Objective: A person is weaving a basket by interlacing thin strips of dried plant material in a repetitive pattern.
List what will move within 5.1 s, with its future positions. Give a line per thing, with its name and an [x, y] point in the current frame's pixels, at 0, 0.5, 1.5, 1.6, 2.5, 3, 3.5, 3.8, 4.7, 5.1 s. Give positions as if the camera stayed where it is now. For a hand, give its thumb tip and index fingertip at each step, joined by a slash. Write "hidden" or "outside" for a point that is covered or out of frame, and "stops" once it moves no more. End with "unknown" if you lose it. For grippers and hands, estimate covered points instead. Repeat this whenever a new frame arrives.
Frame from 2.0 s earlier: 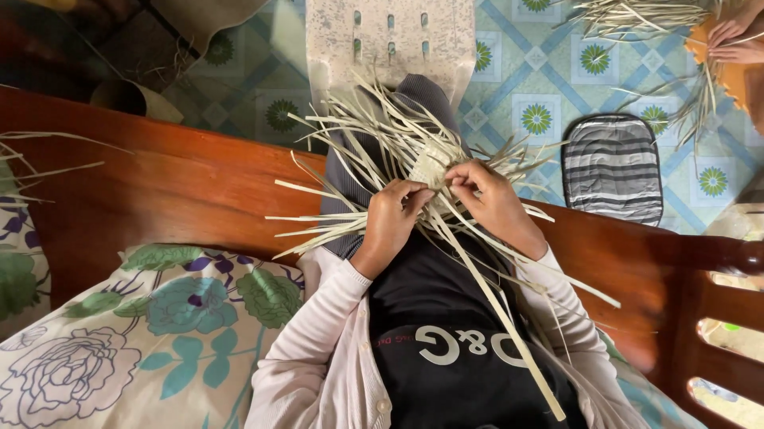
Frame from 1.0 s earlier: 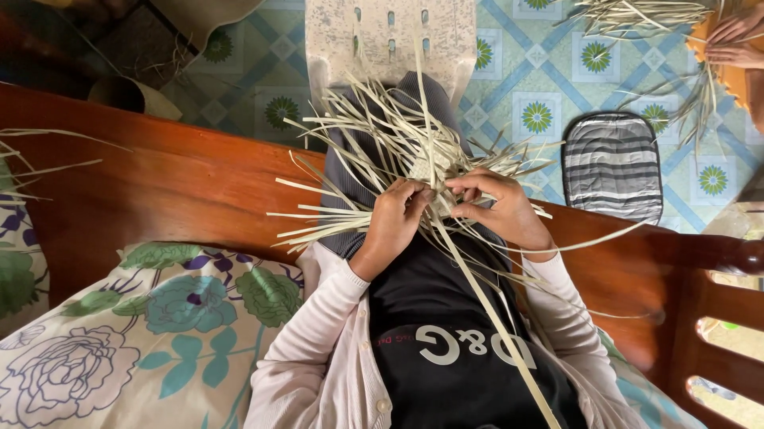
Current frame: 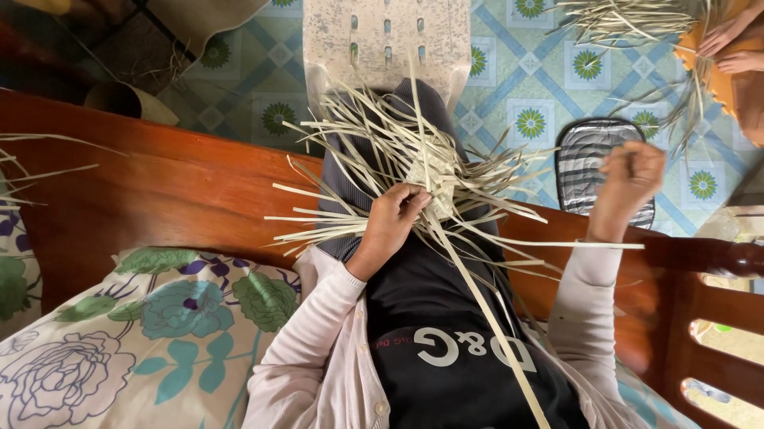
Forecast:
left hand: [428, 198]/[429, 199] [423, 193]/[420, 196] [424, 195]/[426, 198] [421, 196]/[426, 197] [429, 194]/[433, 188] [429, 191]/[432, 193] [437, 194]/[434, 196] [435, 186]/[437, 190] [427, 180]/[432, 194] [430, 176]/[433, 194]
right hand: [610, 156]/[630, 141] [473, 191]/[494, 166] [427, 184]/[433, 186] [429, 182]/[435, 186] [434, 186]/[433, 184] [440, 201]/[442, 200] [431, 170]/[441, 169] [447, 197]/[451, 192] [430, 187]/[432, 189] [469, 186]/[483, 159]

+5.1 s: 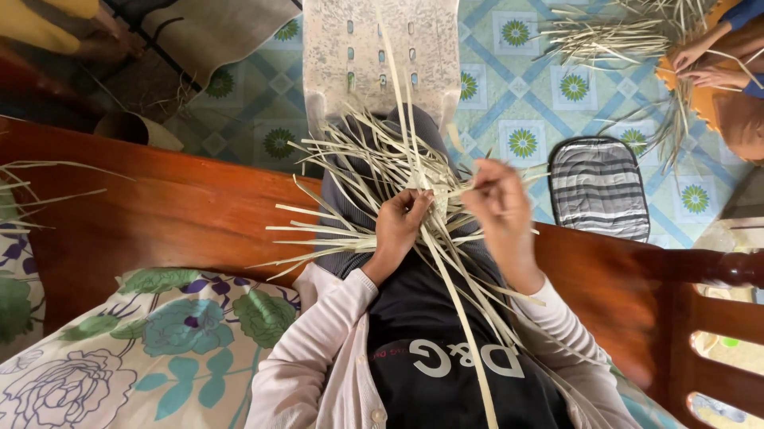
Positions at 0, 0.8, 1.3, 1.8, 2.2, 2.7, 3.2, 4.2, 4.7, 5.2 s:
left hand: [426, 191]/[430, 208] [425, 239]/[412, 231] [423, 193]/[418, 197] [417, 201]/[415, 204] [415, 200]/[417, 205] [417, 210]/[420, 212] [415, 200]/[423, 199] [423, 203]/[426, 207] [429, 205]/[421, 195] [410, 199]/[414, 192]
right hand: [462, 199]/[474, 172] [433, 230]/[430, 211] [424, 222]/[428, 212] [442, 212]/[439, 196] [429, 207]/[421, 207] [421, 199]/[427, 199] [437, 214]/[426, 215] [435, 224]/[437, 217] [423, 216]/[424, 205] [433, 202]/[421, 189]

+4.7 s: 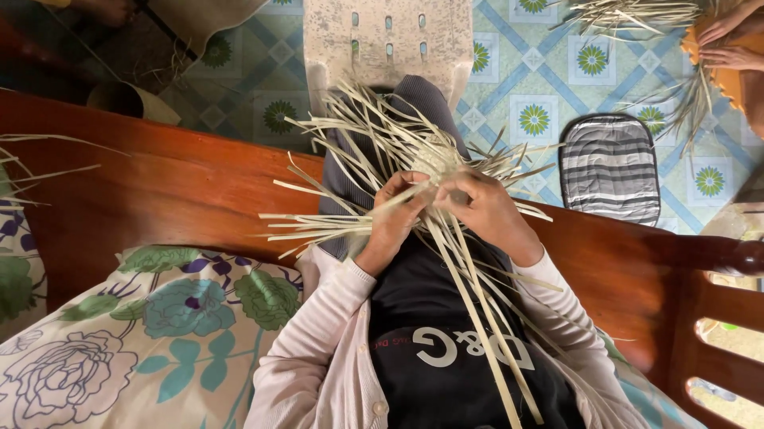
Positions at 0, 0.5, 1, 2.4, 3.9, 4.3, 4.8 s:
left hand: [441, 192]/[433, 181] [422, 186]/[426, 178] [418, 186]/[408, 184] [430, 190]/[431, 191] [442, 186]/[432, 182] [433, 184]/[437, 186] [433, 181]/[442, 194]
right hand: [435, 204]/[436, 193] [447, 190]/[434, 176] [440, 203]/[433, 195] [429, 176]/[437, 176] [458, 159]/[446, 153] [449, 183]/[440, 181] [434, 168]/[438, 168]

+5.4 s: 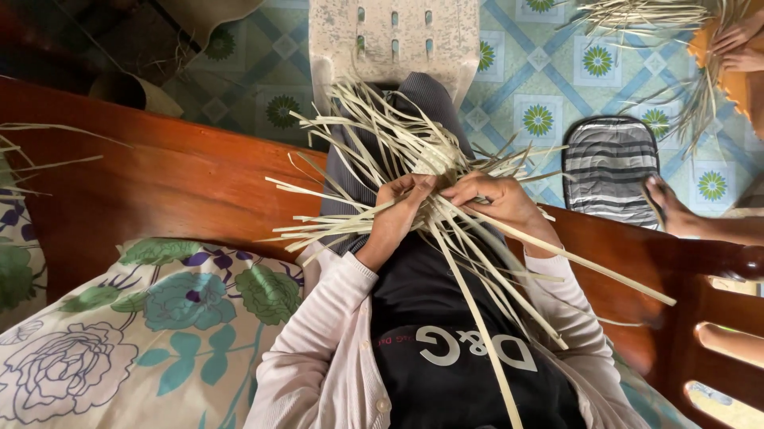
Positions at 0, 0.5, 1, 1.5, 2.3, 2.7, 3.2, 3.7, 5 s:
left hand: [432, 178]/[439, 187] [407, 164]/[415, 194] [337, 157]/[338, 156] [372, 148]/[362, 137] [435, 183]/[432, 172] [425, 178]/[423, 179] [424, 185]/[423, 183] [423, 192]/[420, 186] [421, 193]/[412, 190]
right hand: [457, 211]/[454, 205] [457, 238]/[453, 218] [512, 225]/[515, 214] [523, 173]/[519, 161] [439, 167]/[440, 177] [436, 180]/[432, 182] [439, 178]/[432, 181] [438, 195]/[437, 192] [442, 191]/[440, 185]

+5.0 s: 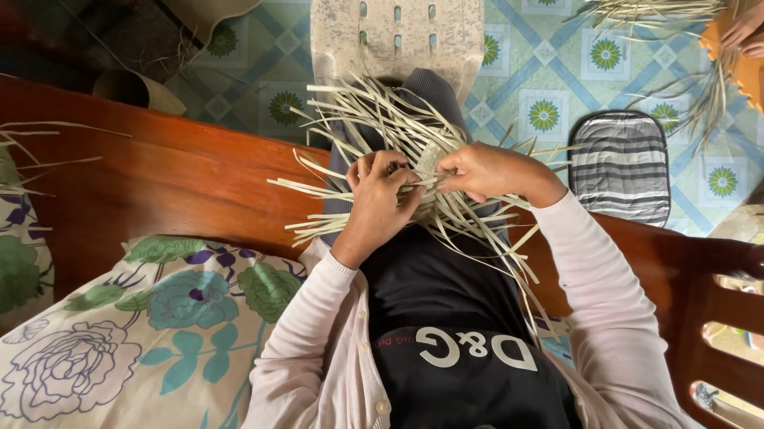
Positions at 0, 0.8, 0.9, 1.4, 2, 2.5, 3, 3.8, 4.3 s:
left hand: [423, 191]/[414, 187] [407, 187]/[410, 189] [413, 190]/[409, 190] [418, 189]/[407, 193] [431, 202]/[416, 201] [424, 199]/[410, 201] [399, 195]/[394, 193] [417, 196]/[409, 183] [424, 195]/[422, 192]
right hand: [444, 188]/[442, 183] [448, 187]/[441, 179] [448, 186]/[441, 178] [447, 189]/[440, 174] [447, 199]/[437, 186] [444, 197]/[438, 183] [451, 189]/[445, 160] [432, 178]/[431, 177] [438, 193]/[428, 181]

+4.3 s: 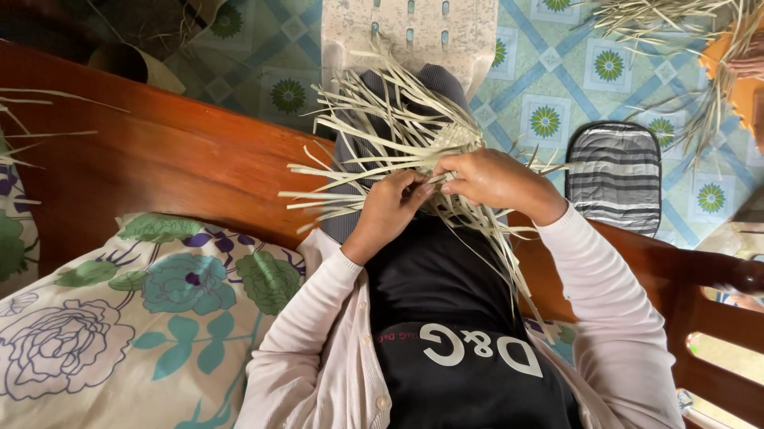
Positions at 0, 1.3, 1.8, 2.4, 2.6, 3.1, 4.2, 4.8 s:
left hand: [432, 186]/[429, 184] [424, 201]/[417, 195] [431, 206]/[423, 196] [411, 203]/[407, 191] [422, 216]/[417, 201] [448, 152]/[435, 159] [474, 153]/[469, 157] [434, 174]/[432, 178]
right hand: [446, 185]/[436, 172] [441, 198]/[440, 191] [446, 205]/[444, 195] [456, 194]/[448, 178] [490, 175]/[514, 146] [456, 214]/[471, 173] [482, 217]/[488, 201] [444, 166]/[432, 161]

